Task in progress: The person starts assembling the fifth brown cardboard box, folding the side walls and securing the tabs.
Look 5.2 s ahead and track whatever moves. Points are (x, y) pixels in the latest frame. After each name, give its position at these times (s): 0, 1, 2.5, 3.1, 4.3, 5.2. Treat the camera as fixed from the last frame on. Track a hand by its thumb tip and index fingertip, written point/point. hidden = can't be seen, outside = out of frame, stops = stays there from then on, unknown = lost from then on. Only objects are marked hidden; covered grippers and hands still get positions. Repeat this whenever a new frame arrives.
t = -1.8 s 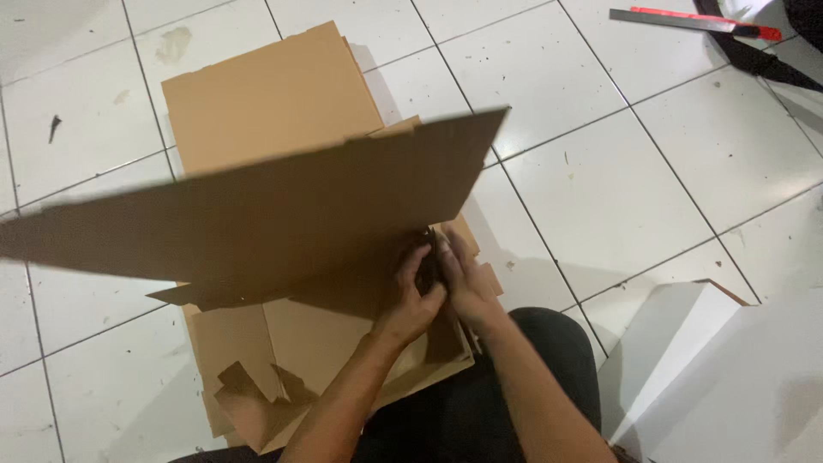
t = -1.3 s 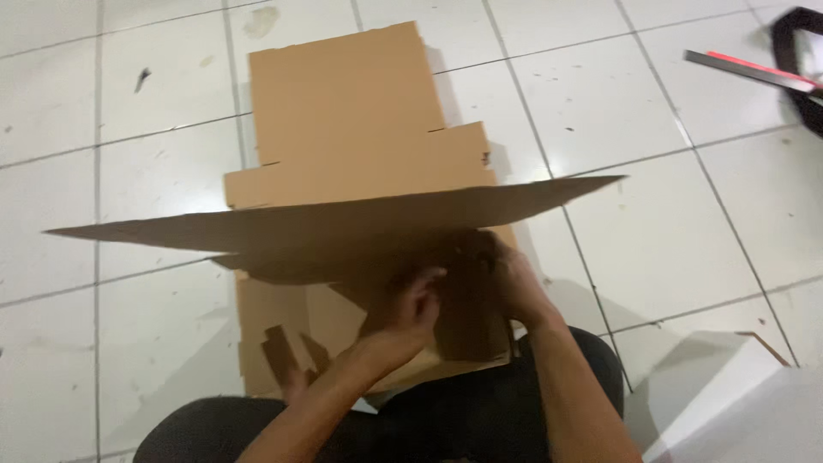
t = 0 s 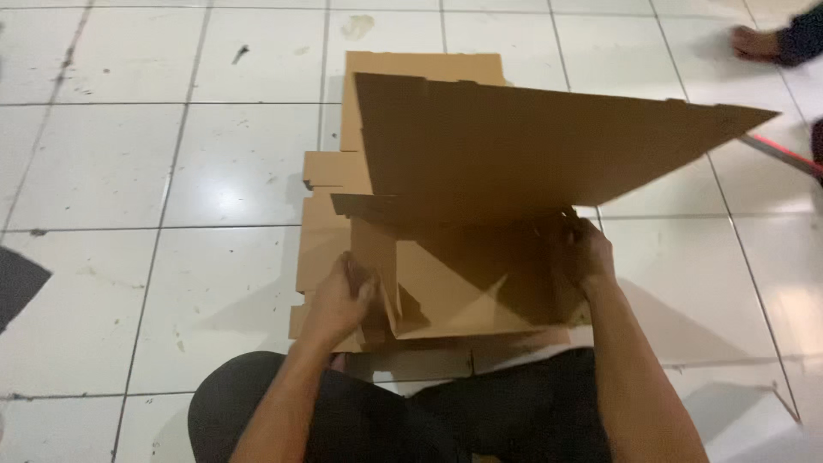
brown and white cardboard box: (469, 238) (481, 247) (474, 248) (479, 243) (485, 247) (477, 247)
left hand: (371, 280)/(347, 253) (392, 286)/(381, 254) (353, 225)/(342, 210) (381, 241)/(381, 224) (353, 265)/(327, 256) (373, 240)/(378, 225)
right hand: (562, 224)/(564, 225) (565, 289)/(571, 253) (383, 319)/(399, 310) (379, 315)/(397, 308) (396, 259)/(407, 259) (391, 263)/(407, 256)

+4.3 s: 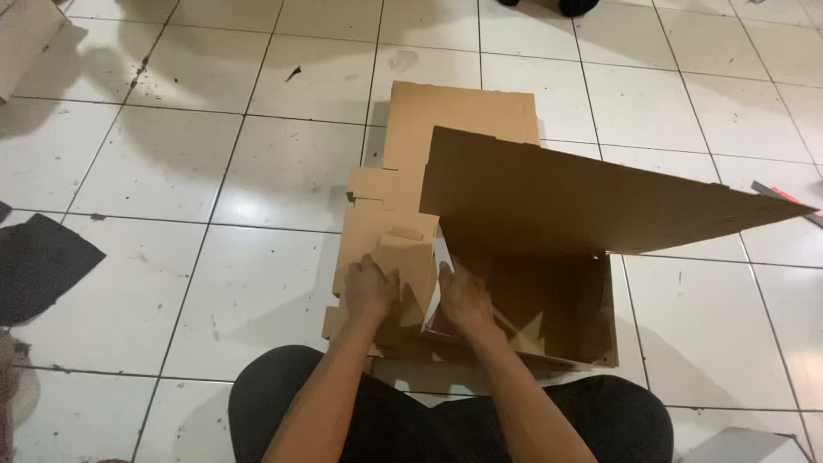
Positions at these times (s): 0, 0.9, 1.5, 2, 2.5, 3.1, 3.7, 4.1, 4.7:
left hand: (395, 272)/(370, 263) (416, 251)/(422, 237) (406, 249)/(413, 242) (407, 246)/(413, 243) (408, 247)/(415, 242) (420, 250)/(426, 243) (424, 248)/(423, 240) (427, 247)/(433, 245) (424, 256)/(434, 245)
right hand: (438, 269)/(445, 272) (437, 271)/(448, 268) (451, 277)/(451, 293) (452, 267)/(447, 285) (452, 279)/(447, 293) (447, 277)/(447, 278) (447, 280)/(448, 277) (446, 278)/(445, 274) (449, 280)/(439, 251)

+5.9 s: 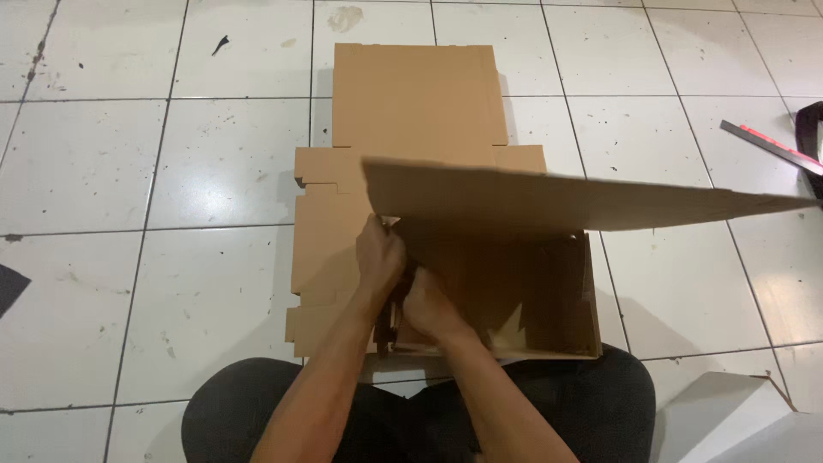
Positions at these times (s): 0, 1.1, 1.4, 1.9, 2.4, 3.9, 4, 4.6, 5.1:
left hand: (385, 228)/(388, 228) (408, 243)/(401, 250) (399, 287)/(411, 250) (394, 331)/(411, 311) (395, 328)/(396, 323) (393, 323)/(388, 328) (395, 323)/(393, 328) (389, 332)/(390, 327) (390, 325)/(387, 327)
right hand: (405, 287)/(406, 275) (408, 335)/(416, 339) (413, 327)/(428, 326) (413, 322)/(426, 324) (407, 317)/(424, 326) (403, 322)/(420, 321) (396, 331)/(416, 320) (400, 319)/(419, 325) (403, 318)/(421, 324)

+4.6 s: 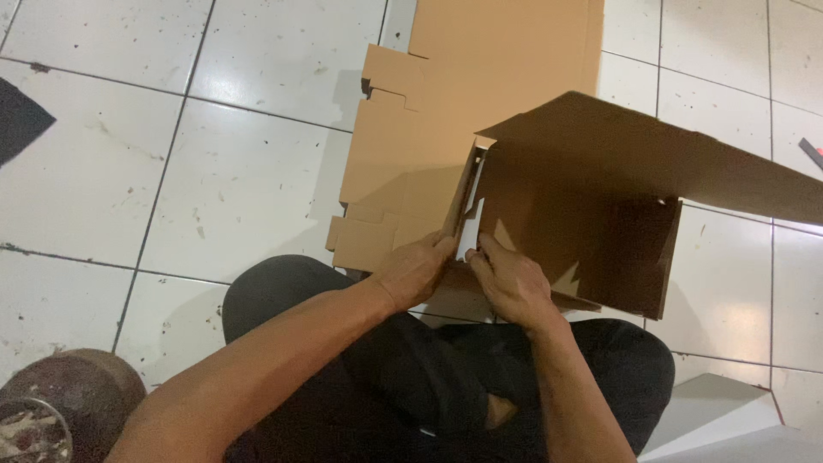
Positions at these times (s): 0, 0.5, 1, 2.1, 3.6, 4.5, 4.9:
brown and white cardboard box: (575, 212) (574, 213) (577, 214) (581, 211) (583, 206) (585, 206) (591, 208)
left hand: (441, 265)/(444, 260) (442, 258)/(438, 260) (439, 250)/(433, 257) (433, 264)/(447, 262) (453, 261)/(456, 258) (461, 243)/(456, 250) (461, 259)/(461, 229)
right hand: (469, 253)/(481, 265) (471, 253)/(482, 264) (474, 253)/(485, 265) (484, 247)/(484, 237) (482, 247)/(486, 254) (492, 245)/(485, 237) (484, 248)/(485, 247)

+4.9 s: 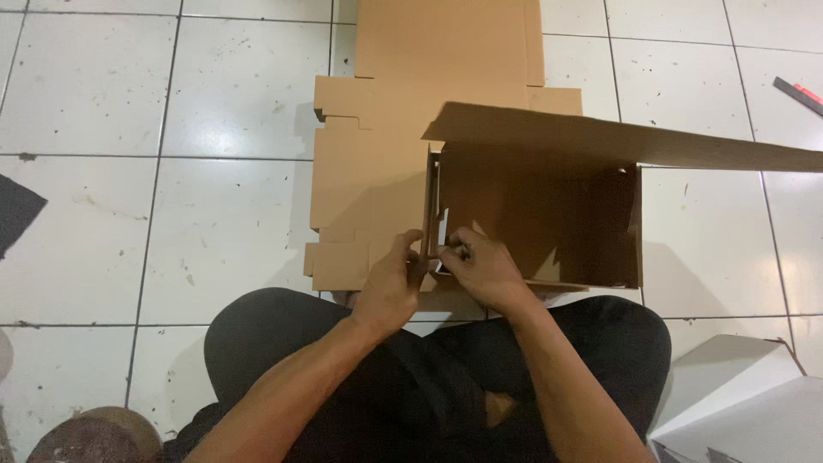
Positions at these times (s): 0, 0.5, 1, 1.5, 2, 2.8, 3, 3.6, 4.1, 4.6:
brown and white cardboard box: (535, 190) (535, 190) (534, 189) (543, 194) (514, 222) (505, 218) (504, 219) (520, 220) (512, 209) (519, 205)
left hand: (420, 262)/(417, 233) (408, 272)/(419, 275) (421, 273)/(430, 267) (445, 256)/(434, 224) (433, 274)/(419, 206) (414, 213)/(415, 180) (413, 207)/(413, 176) (412, 169)/(400, 134) (402, 173)/(403, 179) (409, 156)/(416, 157)
right hand: (437, 248)/(444, 246) (447, 248)/(446, 244) (443, 243)/(440, 247) (452, 241)/(444, 240) (581, 247)/(609, 229) (587, 235)/(597, 207) (615, 219)/(641, 202) (702, 205)/(687, 181) (649, 191)/(640, 216) (647, 198)/(639, 211)

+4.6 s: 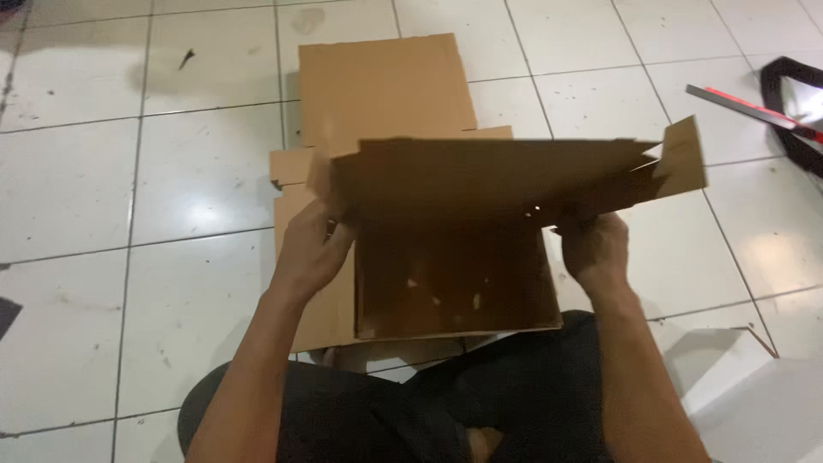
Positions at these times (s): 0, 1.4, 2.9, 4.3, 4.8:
brown and white cardboard box: (453, 244) (457, 267) (457, 311) (430, 263) (440, 267)
left hand: (340, 219)/(350, 218) (380, 257)/(361, 207) (363, 302)/(358, 260) (387, 226)/(349, 211) (375, 229)/(338, 198)
right hand: (568, 218)/(564, 231) (551, 229)/(557, 223) (552, 274)/(547, 253) (500, 211)/(512, 208) (519, 277)/(526, 249)

